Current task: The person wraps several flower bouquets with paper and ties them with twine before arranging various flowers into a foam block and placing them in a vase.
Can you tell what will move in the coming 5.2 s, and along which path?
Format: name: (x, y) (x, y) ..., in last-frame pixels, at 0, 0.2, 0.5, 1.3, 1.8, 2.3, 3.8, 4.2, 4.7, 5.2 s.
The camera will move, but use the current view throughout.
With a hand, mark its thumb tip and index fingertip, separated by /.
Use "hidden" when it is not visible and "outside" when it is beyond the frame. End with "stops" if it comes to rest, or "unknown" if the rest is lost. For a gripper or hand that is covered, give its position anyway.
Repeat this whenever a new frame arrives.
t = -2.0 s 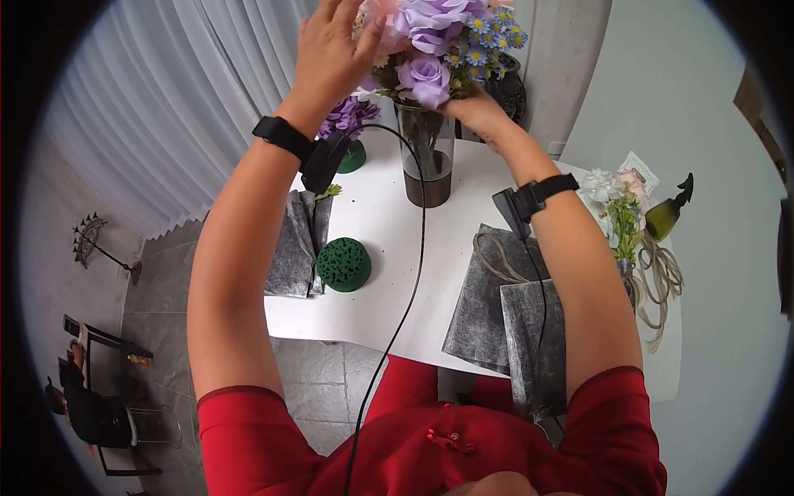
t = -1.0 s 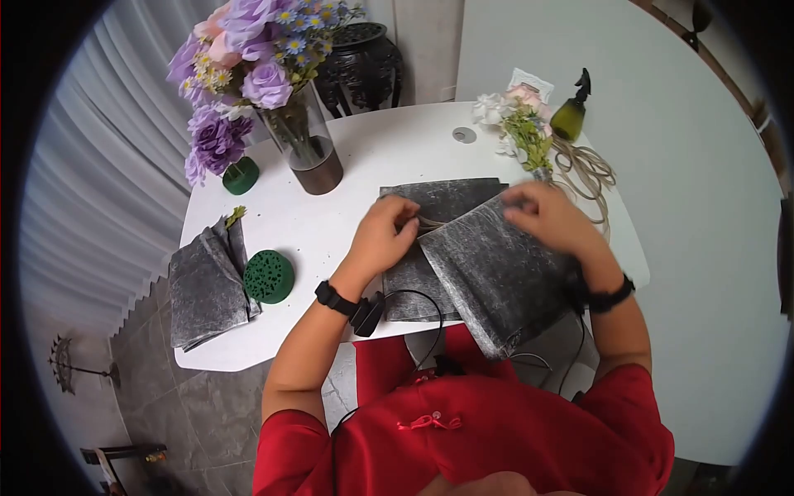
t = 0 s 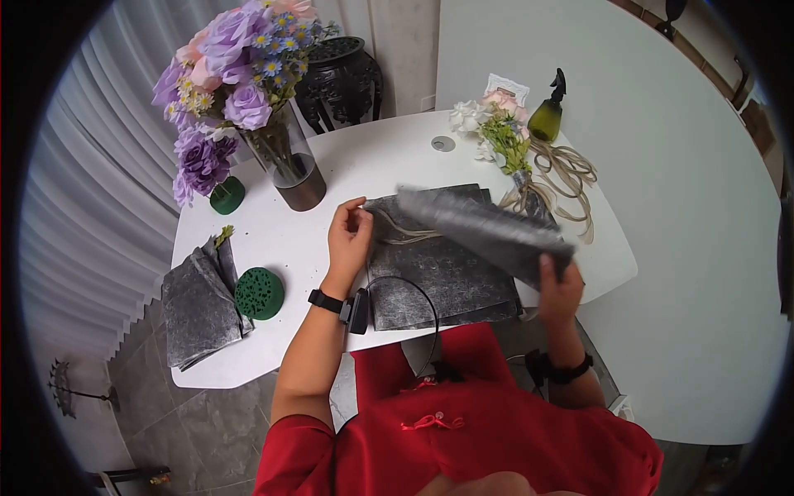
gray wrapping paper sheets: (490, 233) (524, 176) (485, 121) (390, 181) (390, 181) (390, 181) (390, 181) (390, 181) (390, 181) hidden
gray wrapping paper sheets: (440, 273) (440, 273) (440, 273) (440, 273) (440, 273) (440, 273) (412, 181) (415, 223) (412, 211) (398, 213)
length of jute twine: (401, 232) (401, 232) (401, 232) (401, 232) (405, 284) (512, 190) hidden (517, 197) stops
left hand: (370, 217)/(364, 201) (372, 226)/(360, 198) (379, 233)/(378, 212) (373, 220)/(367, 232) (368, 227)/(357, 206) (355, 219)/(344, 200) (335, 211)/(327, 196) (358, 220)/(342, 196) (357, 235)/(346, 203) (343, 212)/(323, 208)
right hand: (543, 258)/(544, 248) (589, 206)/(590, 195) (538, 168)/(545, 154) (394, 223)/(379, 207) (425, 291)/(409, 275) (531, 179)/(528, 166) (494, 218)/(474, 200) (440, 287)/(424, 269) (439, 262)/(430, 243) (444, 200)/(455, 176)

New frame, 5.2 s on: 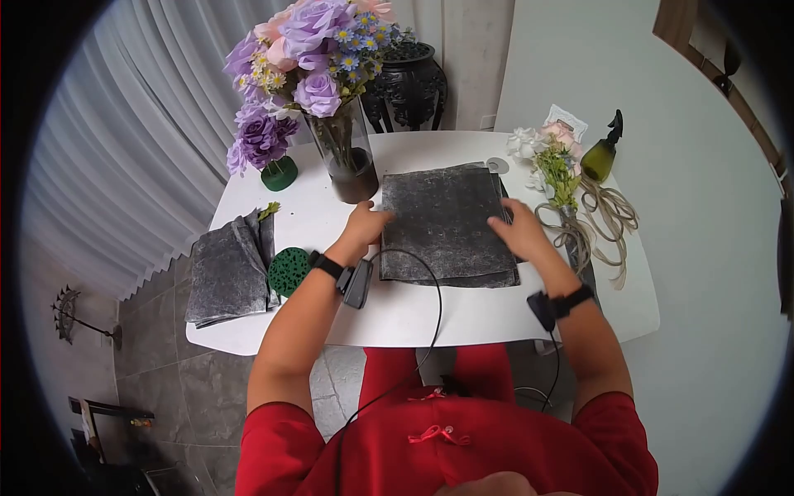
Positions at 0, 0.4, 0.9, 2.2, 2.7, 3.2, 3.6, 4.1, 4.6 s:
gray wrapping paper sheets: (444, 224) (456, 225) (457, 223) (458, 204) (450, 210) (460, 276) stops
length of jute twine: (561, 228) (561, 228) (561, 228) (561, 228) (561, 228) (558, 226) (564, 239) (622, 227) (578, 200)
left hand: (391, 213)/(372, 206) (413, 210)/(407, 208) (420, 209)/(408, 182) (392, 208)/(385, 193) (377, 194)/(379, 179) (394, 259)/(379, 227) (450, 256)/(453, 236) stops
right hand: (490, 221)/(504, 200) (486, 211)/(495, 208) (490, 207)/(493, 199) (513, 203)/(522, 188) (514, 198)/(528, 176) (547, 239)/(561, 213) (587, 228)/(592, 225) (635, 172)/(629, 173) (593, 205)/(596, 204)

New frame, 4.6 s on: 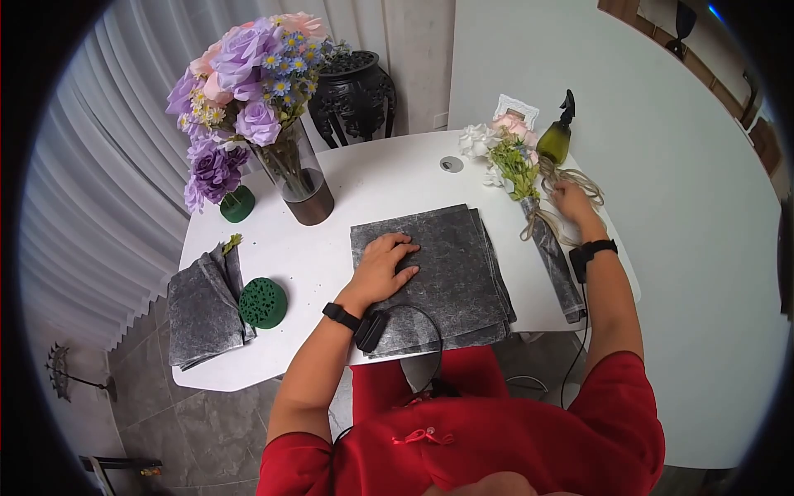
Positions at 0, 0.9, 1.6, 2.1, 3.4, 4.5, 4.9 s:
white and pink flower bouquet: (512, 160) (457, 131) (396, 195) (395, 189) (397, 193) stops
gray wrapping paper sheet: (556, 267) (500, 272) (434, 300) (435, 295) (439, 300) stops
length of jute twine: (535, 219) (481, 195) (418, 246) (416, 246) (415, 228) (408, 236) (414, 251)
bundle of jute twine: (569, 184) (569, 184) (569, 184) (538, 177) stops
left hand: (414, 270)/(415, 247) (413, 270)/(414, 248) (397, 266)/(406, 224) (397, 269)/(415, 227) (425, 256)/(415, 231) (412, 240)/(413, 234) (414, 250)/(412, 231)
right hand: (554, 189)/(557, 188) (481, 194)/(490, 185) (445, 206)/(447, 193) (502, 174)/(499, 172) (440, 211)/(439, 210) (429, 251)/(428, 240) (434, 251)/(434, 244)

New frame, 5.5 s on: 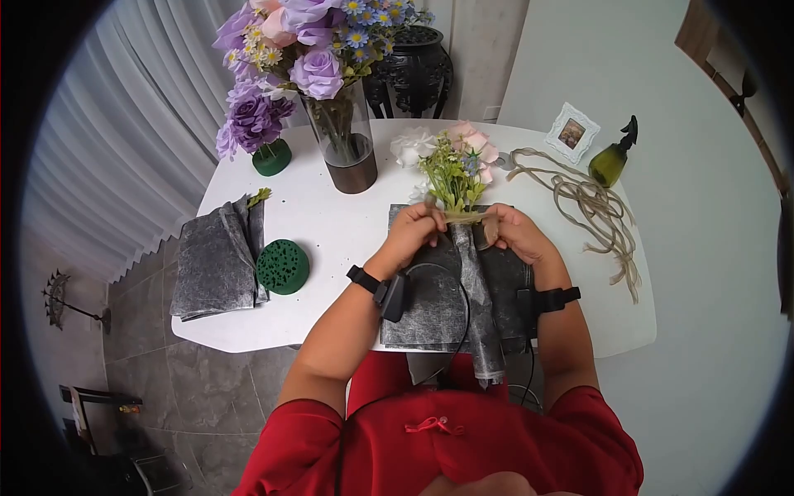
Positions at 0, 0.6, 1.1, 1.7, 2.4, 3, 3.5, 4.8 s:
white and pink flower bouquet: (455, 182) (455, 182) (453, 182) (446, 175) (452, 185) (439, 179) (430, 186) (435, 204)
gray wrapping paper sheet: (478, 301) (478, 301) (487, 300) (475, 292) (482, 304) (484, 303) (489, 300) (623, 200)
length of jute twine: (468, 219) (437, 233) (345, 253) stops
left hand: (435, 223)/(442, 223) (395, 198)/(376, 173) (444, 232)/(444, 226) (454, 215)/(463, 213) (460, 224)/(461, 223) (423, 186)/(458, 195) (409, 182)/(446, 180) (441, 212)/(453, 216)
right hand: (487, 226)/(483, 222) (507, 220)/(520, 201) (473, 267)/(475, 246) (478, 254)/(465, 245) (471, 245)/(477, 231) (495, 225)/(490, 204) (519, 227)/(512, 207) (689, 192)/(680, 189)

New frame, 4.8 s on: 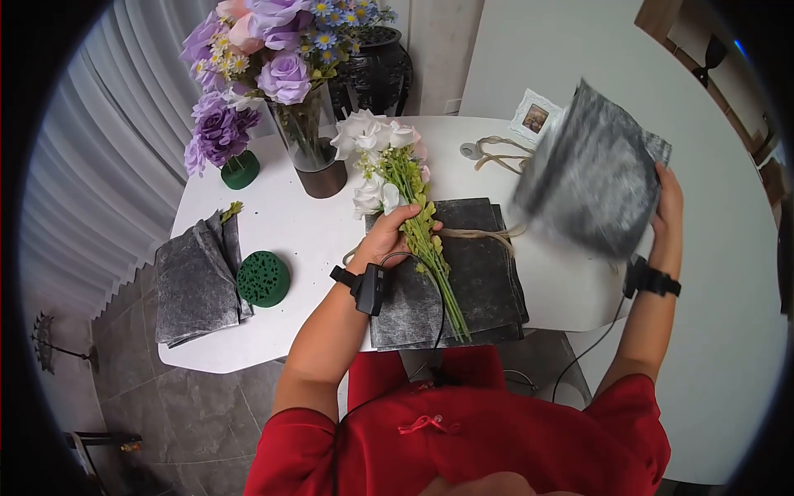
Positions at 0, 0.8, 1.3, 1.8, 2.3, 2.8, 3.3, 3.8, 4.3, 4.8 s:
white and pink flower bouquet: (408, 198) (409, 192) (356, 180) (387, 186) (427, 204) (427, 204) (425, 202) (381, 184) (382, 175) (416, 186)
gray wrapping paper sheet: (593, 176) (562, 174) (498, 262) (442, 270) (452, 278) (452, 278) (448, 278) (455, 281) stops
length of jute twine: (475, 234) (475, 234) (478, 234) (481, 233) (484, 233) (553, 189) (546, 181) stops
left hand: (416, 206)/(428, 208) (417, 209)/(431, 215) (354, 232)/(397, 187) (383, 239)/(423, 201) (416, 248)/(439, 220) (415, 249)/(438, 222) (414, 250)/(437, 222) (371, 233)/(415, 197) (373, 212)/(414, 204) (421, 210)/(430, 214)
right hand: (657, 162)/(648, 160) (616, 156)/(606, 150) (563, 195)/(554, 182) (469, 209)/(459, 209) (483, 245)/(483, 233) (582, 186)/(584, 185) (459, 233)/(471, 232) (495, 220)/(508, 202) (438, 319)/(411, 287) (430, 255)/(423, 260)

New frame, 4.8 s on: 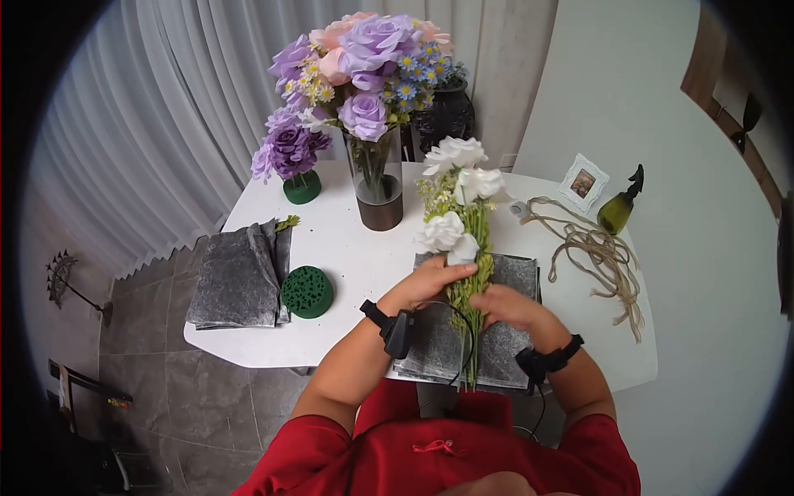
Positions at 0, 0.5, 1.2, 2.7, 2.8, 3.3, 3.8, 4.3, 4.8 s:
white and pink flower bouquet: (466, 236) (564, 156) (540, 153) (490, 211) (495, 207) (511, 206) (529, 199) (501, 203) (501, 191)
left hand: (467, 259)/(474, 263) (482, 299)/(486, 256) unknown
right hand: (468, 301)/(461, 304) (524, 199)/(512, 199) (518, 187)/(514, 187) (480, 249)/(476, 244) (483, 248)/(479, 242) (498, 241)/(488, 231) (522, 227)/(512, 215) (494, 239)/(488, 233) (503, 238)/(495, 222)

